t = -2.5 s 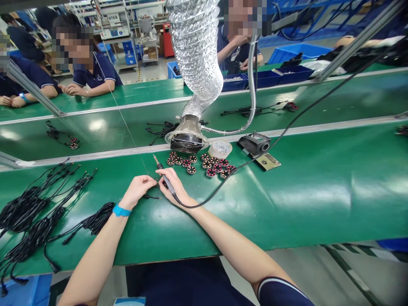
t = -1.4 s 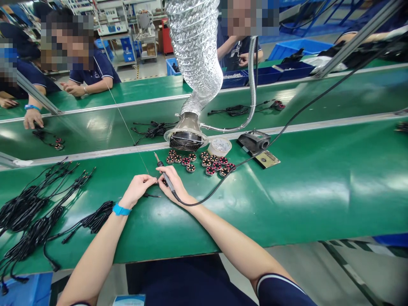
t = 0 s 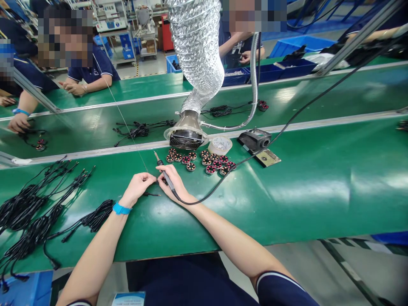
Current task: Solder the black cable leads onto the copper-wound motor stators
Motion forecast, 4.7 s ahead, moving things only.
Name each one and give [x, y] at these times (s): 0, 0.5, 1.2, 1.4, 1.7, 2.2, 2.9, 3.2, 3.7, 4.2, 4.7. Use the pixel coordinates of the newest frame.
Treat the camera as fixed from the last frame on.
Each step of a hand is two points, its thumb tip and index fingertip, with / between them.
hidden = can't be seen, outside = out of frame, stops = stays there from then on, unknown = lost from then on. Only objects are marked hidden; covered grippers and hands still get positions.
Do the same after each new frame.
soldering iron: [166, 177] [166, 177] [168, 177] [179, 176] [185, 181] [183, 182] [184, 181] [178, 179] [173, 180] stops
bundle of black cables: [138, 131] [138, 131] [138, 131] [138, 131] [138, 131] [138, 131] [138, 131] [138, 131] [138, 131] [82, 131] [80, 117]
left hand: [158, 177]/[157, 181] [159, 177]/[157, 181] [156, 178]/[154, 182] [156, 178]/[154, 182] [156, 179]/[154, 183] [156, 178]/[154, 183] [156, 179]/[154, 183] [155, 178]/[154, 182] [117, 152]/[118, 151] [109, 133]/[112, 132] [86, 122]/[86, 124]
right hand: [161, 178]/[156, 169] [162, 178]/[156, 168] [162, 177]/[157, 167] [170, 172]/[167, 170] [175, 175]/[170, 180] [171, 177]/[167, 181] [173, 175]/[169, 180] [171, 172]/[166, 170] [168, 172]/[163, 166] stops

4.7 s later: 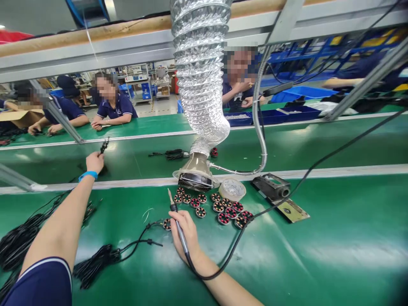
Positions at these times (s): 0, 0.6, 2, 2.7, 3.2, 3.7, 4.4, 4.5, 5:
bundle of black cables: [99, 158] outside outside outside outside hidden hidden hidden hidden
left hand: [104, 155]/[103, 157] outside [50, 275]/[46, 251] [31, 264]/[40, 237] [41, 245]/[37, 228] [161, 222]/[160, 221] [163, 223]/[158, 225] stops
right hand: [174, 220]/[169, 213] [170, 224]/[166, 217] stops

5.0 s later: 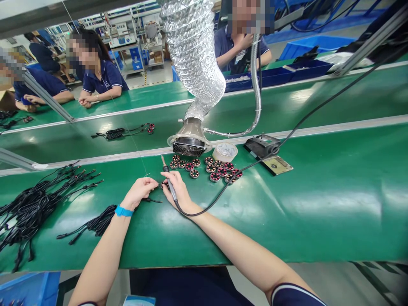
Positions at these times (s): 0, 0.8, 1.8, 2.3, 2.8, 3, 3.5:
right hand: [166, 185]/[161, 174] [164, 185]/[160, 176] [165, 185]/[159, 176] [164, 188]/[159, 175] [164, 189]/[155, 179] stops

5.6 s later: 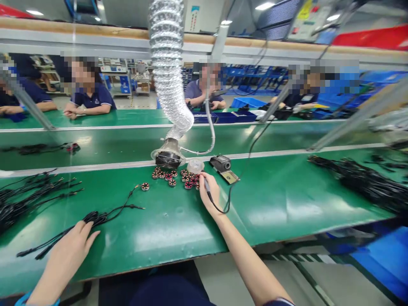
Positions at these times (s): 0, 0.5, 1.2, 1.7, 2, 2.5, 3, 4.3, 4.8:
soldering iron: [207, 184] [182, 190] [172, 192] [156, 199] [157, 197] [160, 190] [160, 191] [163, 192] [160, 196]
copper-wound motor stator: [172, 183] [172, 183] [167, 192] [150, 203] [151, 205] [152, 202] [152, 203] [153, 197] [152, 199]
coiled black cable: [94, 217] [91, 214] [85, 193] stops
coiled black cable: [92, 224] [87, 219] [77, 212] stops
thin solder wire: hidden [91, 136] [116, 141] [117, 144] [117, 145] [122, 145] [123, 146] [121, 143] [122, 143]
left hand: [92, 230]/[94, 224] [74, 223]/[82, 219] [133, 195]/[136, 198] [142, 202]/[145, 202] [143, 207]/[146, 205] [142, 199]/[146, 197] [144, 200]/[144, 203] [145, 197]/[144, 201] [149, 200]/[147, 206]
right hand: [202, 177]/[199, 173] [177, 189]/[179, 179] [164, 192]/[170, 180] [151, 210]/[148, 193] [154, 210]/[148, 193] [153, 204]/[156, 186] [150, 206]/[155, 187] stops

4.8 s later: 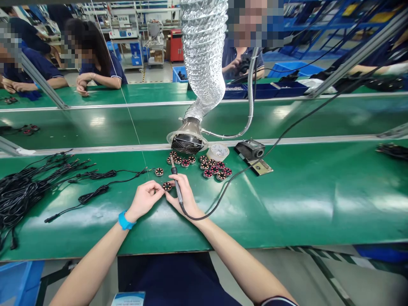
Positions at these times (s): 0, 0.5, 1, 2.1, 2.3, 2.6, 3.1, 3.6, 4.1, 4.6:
soldering iron: [177, 185] [174, 187] [174, 188] [174, 189] [173, 188] [173, 187] [169, 182] [172, 180] stops
copper-wound motor stator: [167, 186] [166, 188] [165, 188] [165, 188] [165, 188] [164, 187] [161, 182] [163, 177] stops
coiled black cable: [94, 194] [94, 194] [94, 194] [94, 194] [94, 194] [94, 194] [101, 196] [107, 195] stops
thin solder wire: [133, 123] [129, 125] [129, 126] [129, 126] [127, 126] [130, 126] [132, 123] [141, 125] stops
left hand: [165, 189]/[162, 194] [159, 187]/[160, 189] [160, 184]/[160, 186] [162, 182]/[160, 187] [143, 171]/[146, 176] [141, 173]/[140, 173] [146, 178]/[146, 182] [155, 186]/[153, 189] [157, 186]/[156, 186] [157, 183]/[158, 184]
right hand: [167, 192]/[168, 177] [167, 195]/[166, 179] [166, 194]/[165, 180] [166, 193]/[165, 180] [166, 193]/[165, 180] [165, 192]/[165, 180] [160, 185]/[161, 174] [161, 180]/[163, 171] [160, 180]/[165, 170] [159, 180]/[166, 169]

